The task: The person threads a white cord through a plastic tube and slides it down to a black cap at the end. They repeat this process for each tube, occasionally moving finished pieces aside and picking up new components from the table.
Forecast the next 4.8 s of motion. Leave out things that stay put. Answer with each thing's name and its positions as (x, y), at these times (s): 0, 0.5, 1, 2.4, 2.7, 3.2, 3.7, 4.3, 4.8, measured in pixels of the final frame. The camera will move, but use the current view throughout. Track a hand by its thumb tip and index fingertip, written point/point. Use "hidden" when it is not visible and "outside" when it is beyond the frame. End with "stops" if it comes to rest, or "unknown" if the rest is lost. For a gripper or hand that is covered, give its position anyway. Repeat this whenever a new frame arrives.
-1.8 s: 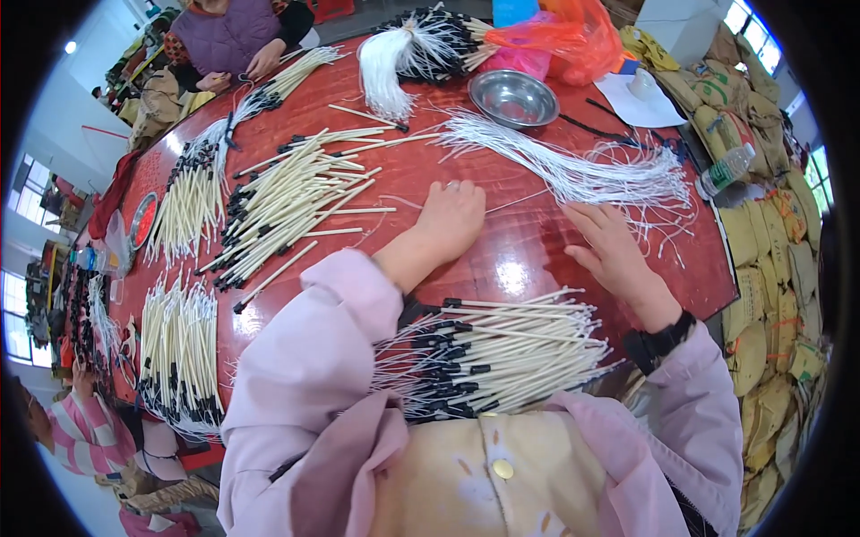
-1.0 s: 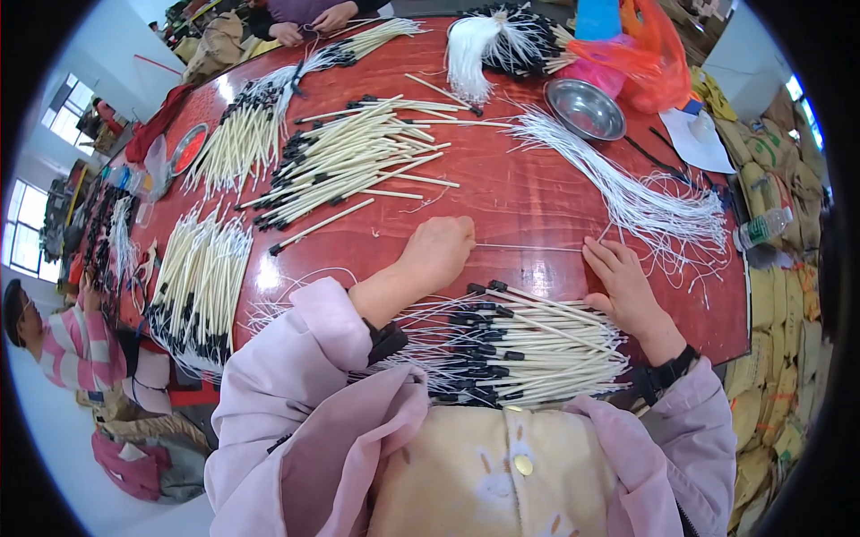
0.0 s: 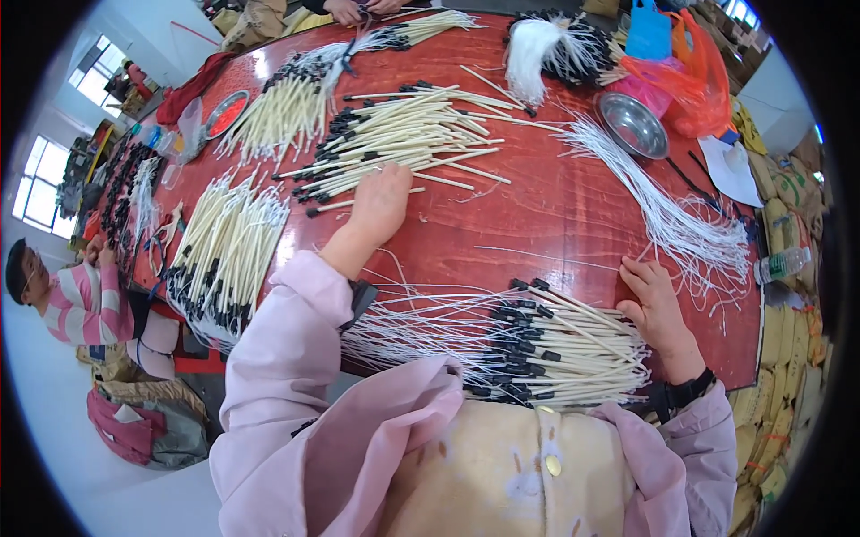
white cord: (558, 259) (552, 257) (553, 255) (599, 248) (593, 257) (450, 236) (382, 291) hidden hidden
cream tube with black cap: (363, 201) (360, 219) (393, 249) (528, 250) (530, 249) (542, 263) (580, 306) hidden hidden
left hand: (403, 190)/(402, 182) (402, 201)/(400, 193) (446, 246)/(446, 241) (497, 192)/(495, 186) (453, 241)/(442, 238) (404, 214)/(401, 215) (241, 291)/(238, 290) (596, 259)/(602, 253) (593, 263)/(599, 253)
right hand: (616, 306)/(627, 270) (610, 305)/(623, 269) (607, 307)/(622, 268) (618, 275)/(627, 229) (590, 277)/(589, 234) (595, 265)/(594, 265) (614, 371)/(618, 361) (640, 292)/(640, 266) (646, 285)/(648, 248)

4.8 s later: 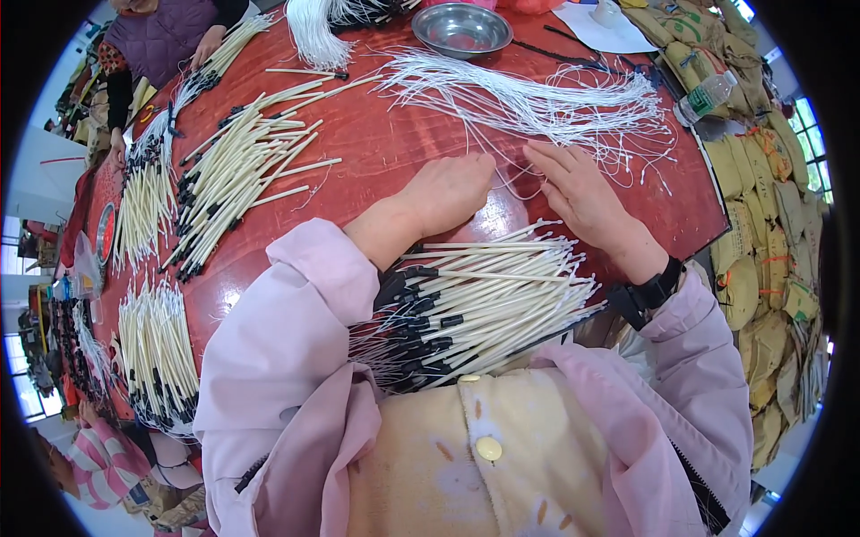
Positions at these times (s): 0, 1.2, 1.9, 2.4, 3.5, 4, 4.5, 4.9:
white cord: (503, 179) (446, 149) (449, 150) (444, 167) (412, 211) stops
cream tube with black cap: hidden hidden hidden hidden hidden (277, 166) (269, 239) (271, 292)
left hand: (479, 190)/(480, 177) (380, 118)/(371, 128) (396, 114)/(396, 121) (356, 175)/(347, 181) (346, 246)/(332, 249) (308, 149)/(311, 138) (317, 216)/(324, 207) (302, 266)/(302, 257)
right hand: (550, 187)/(531, 147) (514, 231)/(516, 180) (500, 235)/(514, 177) (531, 211)/(543, 157) (509, 241)/(500, 176) (503, 248)/(498, 176) stops

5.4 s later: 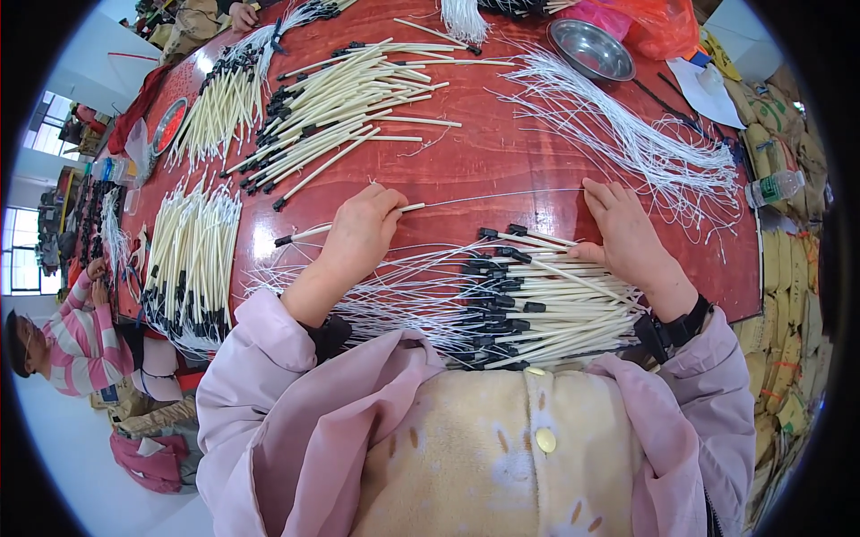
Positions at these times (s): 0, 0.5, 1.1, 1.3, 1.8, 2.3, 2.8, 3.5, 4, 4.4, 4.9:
white cord: (508, 193) (505, 186) (504, 182) (505, 180) (546, 186) (581, 191) (554, 212) (378, 296) hidden hidden hidden
cream tube with black cap: (349, 224) (351, 224) (355, 222) (355, 221) (443, 182) (496, 197) (513, 206) (570, 313) hidden hidden hidden
white cord: hidden hidden hidden hidden hidden hidden hidden (601, 171) (601, 171) (589, 180) (558, 181)
left hand: (397, 212)/(401, 202) (396, 210)/(401, 201) (401, 202)/(405, 196) (401, 199)/(405, 193) (494, 182)/(496, 180) (438, 159)/(434, 152) (478, 209)/(472, 196) (234, 305)/(226, 305) (503, 164)/(499, 148) (554, 152)/(553, 141) (496, 177)/(490, 171)
right hand: (575, 254)/(591, 190) (576, 255)/(590, 191) (575, 252)/(591, 193) (574, 251)/(590, 193) (578, 246)/(588, 192) (587, 211)/(583, 168) (559, 220)/(556, 204) (619, 328)/(629, 314) (606, 240)/(614, 196) (599, 260)/(615, 211) (595, 255)/(611, 193)

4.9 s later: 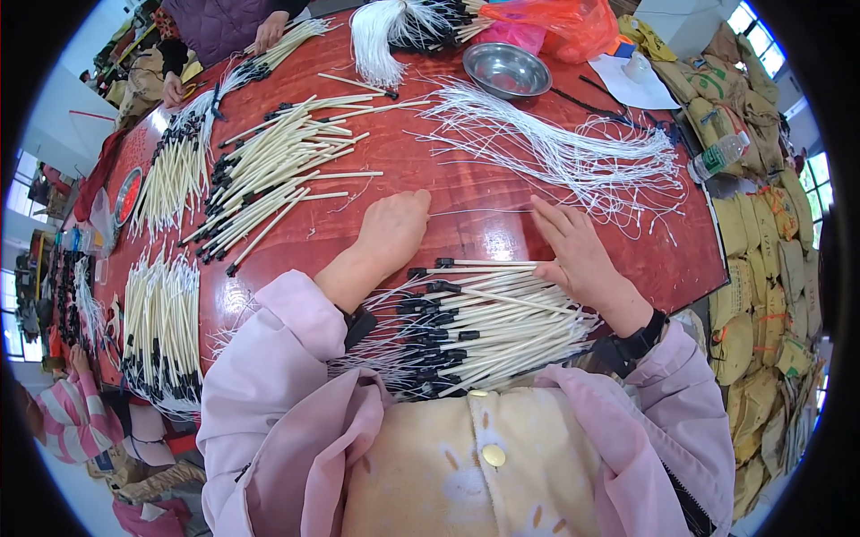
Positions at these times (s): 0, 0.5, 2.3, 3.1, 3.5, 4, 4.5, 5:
white cord: (477, 211) (455, 219) (443, 203) (452, 219) (450, 215) (446, 216) (478, 217) (505, 195)
cream tube with black cap: (269, 230) (269, 230) (302, 265) (343, 243) (299, 260) (298, 269) (366, 235) (431, 206)
left hand: (425, 215)/(418, 211) (386, 228)/(378, 231) (339, 242)/(334, 238) (367, 228)/(359, 220) (340, 237)/(330, 232) (336, 247)/(336, 243) (402, 234)/(406, 229) (379, 217)/(370, 201)
right hand: (530, 273)/(539, 208) (539, 263)/(545, 205) (529, 256)/(546, 206) (526, 255)/(542, 207) (526, 256)/(543, 207) (523, 258)/(542, 209) (523, 261)/(537, 208) (516, 230)/(508, 181)

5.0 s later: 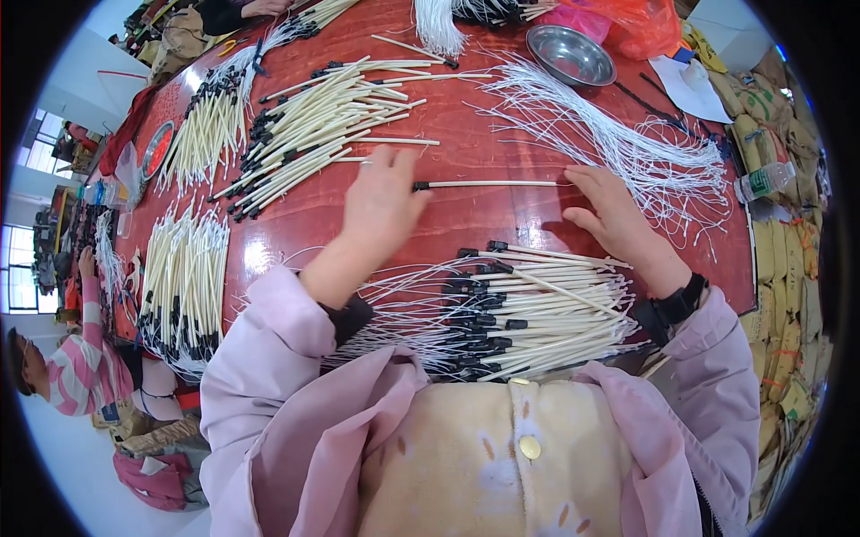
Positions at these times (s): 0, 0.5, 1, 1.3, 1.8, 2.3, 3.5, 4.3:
white cord: (564, 184) (547, 188) (450, 248) (432, 264) (348, 308) hidden hidden hidden
cream tube with black cap: (486, 184) (484, 191) (502, 216) (497, 244) (544, 318) hidden hidden hidden
left hand: (431, 189)/(423, 171) (431, 197)/(427, 179) (435, 238)/(434, 231) (442, 262)/(450, 250) (210, 288)/(219, 282) (444, 172)/(440, 155) (415, 228)/(411, 217) (348, 168)/(352, 161)
right hand: (568, 221)/(566, 169) (539, 208)/(531, 176) (552, 212)/(554, 205) (550, 240)/(552, 231) (595, 325)/(598, 293) (594, 224)/(595, 186) (572, 253)/(575, 200) (571, 251)/(579, 203)

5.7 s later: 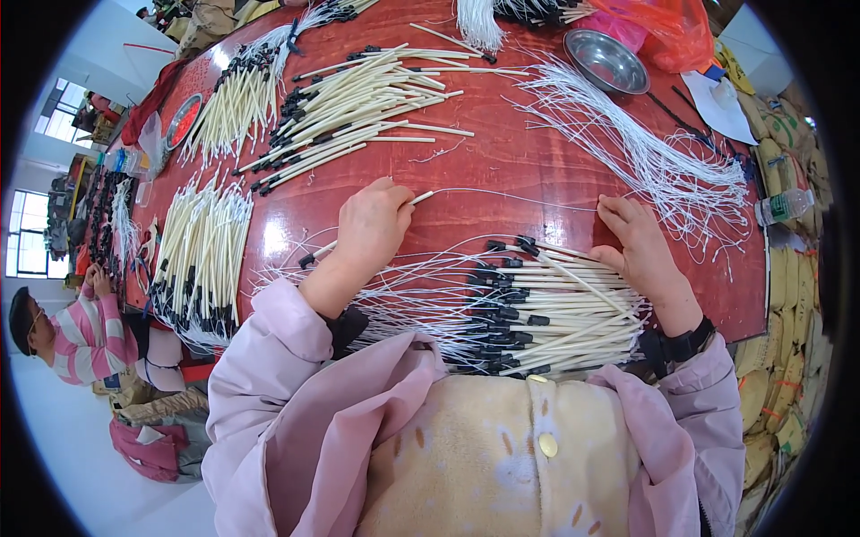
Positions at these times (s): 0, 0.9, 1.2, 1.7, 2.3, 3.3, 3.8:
white cord: (517, 197) (595, 197) (576, 210) (450, 241) (423, 286) hidden hidden
cream tube with black cap: (367, 227) (521, 188) (526, 200) (538, 272) (502, 284) hidden hidden
white cord: hidden hidden hidden hidden hidden (573, 159) (512, 212)
left hand: (410, 206)/(408, 203) (483, 183)/(479, 158) (474, 197)/(472, 179) (470, 249)/(471, 241) (431, 279)/(431, 254) (542, 150)/(544, 140) (444, 213)/(443, 208)
right hand: (592, 254)/(604, 208) (595, 225)/(598, 174) (569, 220)/(566, 188) (558, 273)/(559, 253) (556, 305)/(565, 285) (599, 239)/(597, 201) (582, 251)/(583, 202)

